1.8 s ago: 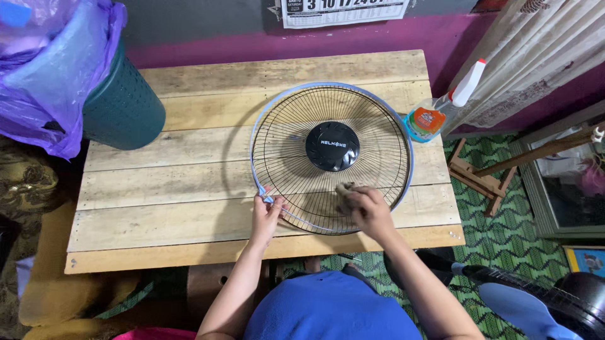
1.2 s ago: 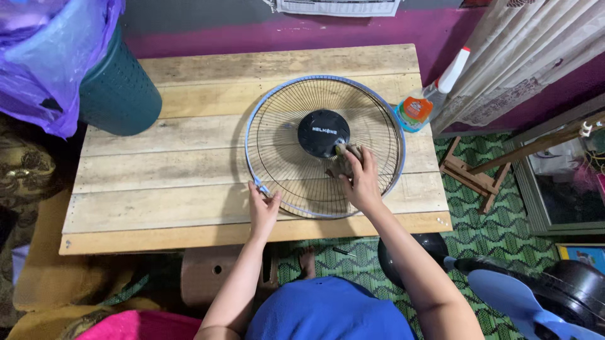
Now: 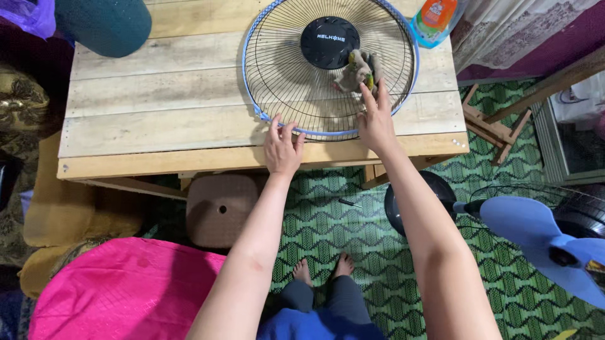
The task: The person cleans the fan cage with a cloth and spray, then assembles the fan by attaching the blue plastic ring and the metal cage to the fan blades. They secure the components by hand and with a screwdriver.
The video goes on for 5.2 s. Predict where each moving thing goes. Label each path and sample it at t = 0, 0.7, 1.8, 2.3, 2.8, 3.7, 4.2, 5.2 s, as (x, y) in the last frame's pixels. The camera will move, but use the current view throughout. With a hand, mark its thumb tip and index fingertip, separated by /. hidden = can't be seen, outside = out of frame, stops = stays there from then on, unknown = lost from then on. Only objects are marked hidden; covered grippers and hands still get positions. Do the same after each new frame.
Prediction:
blue plastic ring: (330, 59) (329, 59) hidden hidden (340, 63) (347, 54) (373, 2) outside
black-handled screwdriver: (349, 203) (349, 203) (357, 204) (352, 211) (369, 205) (436, 91) (491, 54) outside
left hand: (304, 133)/(293, 122) (300, 127)/(290, 122) (277, 116)/(255, 109) unknown
right hand: (362, 116)/(362, 84) (362, 114)/(356, 94) (360, 200)/(361, 200) (352, 202)/(355, 207) (368, 210)/(367, 202) (418, 88)/(426, 88) (488, 30)/(494, 13) outside

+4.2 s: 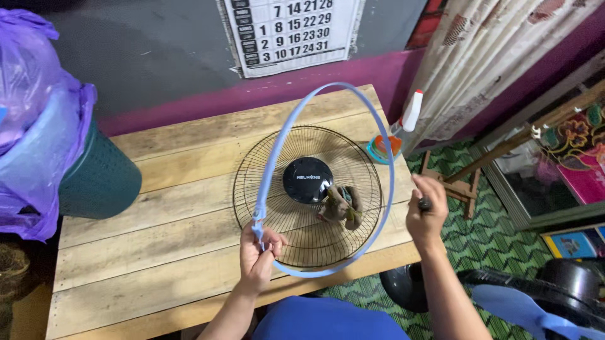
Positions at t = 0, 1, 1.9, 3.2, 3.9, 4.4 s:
blue plastic ring: (325, 179) outside outside outside outside outside
black-handled screwdriver: (423, 199) outside outside outside outside outside
left hand: (272, 247)/(262, 219) outside/(596, 306) outside outside outside outside
right hand: (416, 188)/(415, 178) outside outside outside outside outside

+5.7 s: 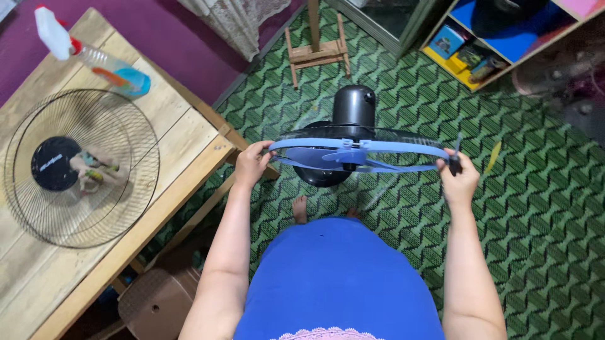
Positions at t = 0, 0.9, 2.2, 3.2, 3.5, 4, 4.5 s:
left hand: (272, 154)/(271, 141) (269, 156)/(270, 145) (271, 157)/(268, 149) (273, 159)/(267, 147) (271, 158)/(267, 146) (272, 159)/(268, 147) (321, 160)/(314, 141)

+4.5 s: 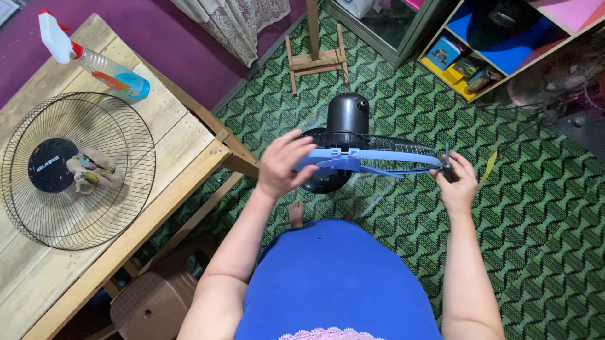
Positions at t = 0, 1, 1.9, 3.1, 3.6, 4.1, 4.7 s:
blue plastic ring: (359, 161) (341, 161) stops
black-handled screwdriver: (448, 166) (374, 154) (374, 155) (374, 155) (373, 157) (375, 158) (385, 157)
left hand: (315, 165)/(309, 146) (338, 159)/(334, 150) stops
right hand: (434, 170)/(445, 156) (381, 165)/(375, 148) (377, 165)/(385, 150) (379, 164)/(386, 150) (379, 165)/(385, 150) (380, 166)/(390, 153) (389, 166)/(396, 150)

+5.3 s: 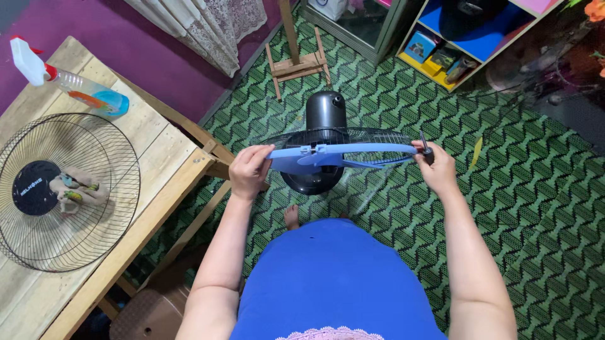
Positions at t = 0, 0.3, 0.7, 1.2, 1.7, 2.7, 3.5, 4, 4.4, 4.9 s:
left hand: (271, 156)/(272, 146) (269, 156)/(268, 146) (253, 161)/(248, 148) (256, 161)/(252, 155) (261, 165)/(253, 155) (262, 164)/(254, 161) (261, 165)/(254, 161) (260, 165)/(253, 160) (260, 168)/(254, 162) (260, 170)/(254, 164)

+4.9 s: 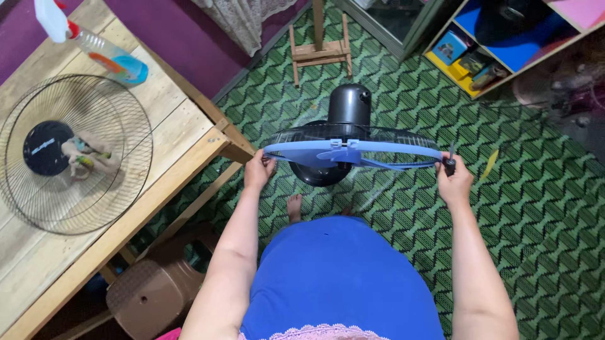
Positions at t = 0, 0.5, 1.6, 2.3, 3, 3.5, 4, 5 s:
black-handled screwdriver: (450, 161) (466, 168) (389, 151) (385, 153) (386, 156) (384, 152) (419, 141) (442, 164)
left hand: (275, 159)/(269, 152) (252, 153)/(252, 141) (349, 157)/(346, 148) (350, 158)/(345, 149) (350, 159)/(345, 150) (351, 159)/(346, 150) (349, 159)/(344, 147) (290, 149)/(290, 137)
right hand: (439, 162)/(443, 155) (454, 164)/(463, 155) (412, 160)/(386, 150) (391, 162)/(397, 150) (391, 165)/(400, 151) (387, 160)/(400, 151) (421, 156)/(426, 145) (433, 169)/(441, 156)

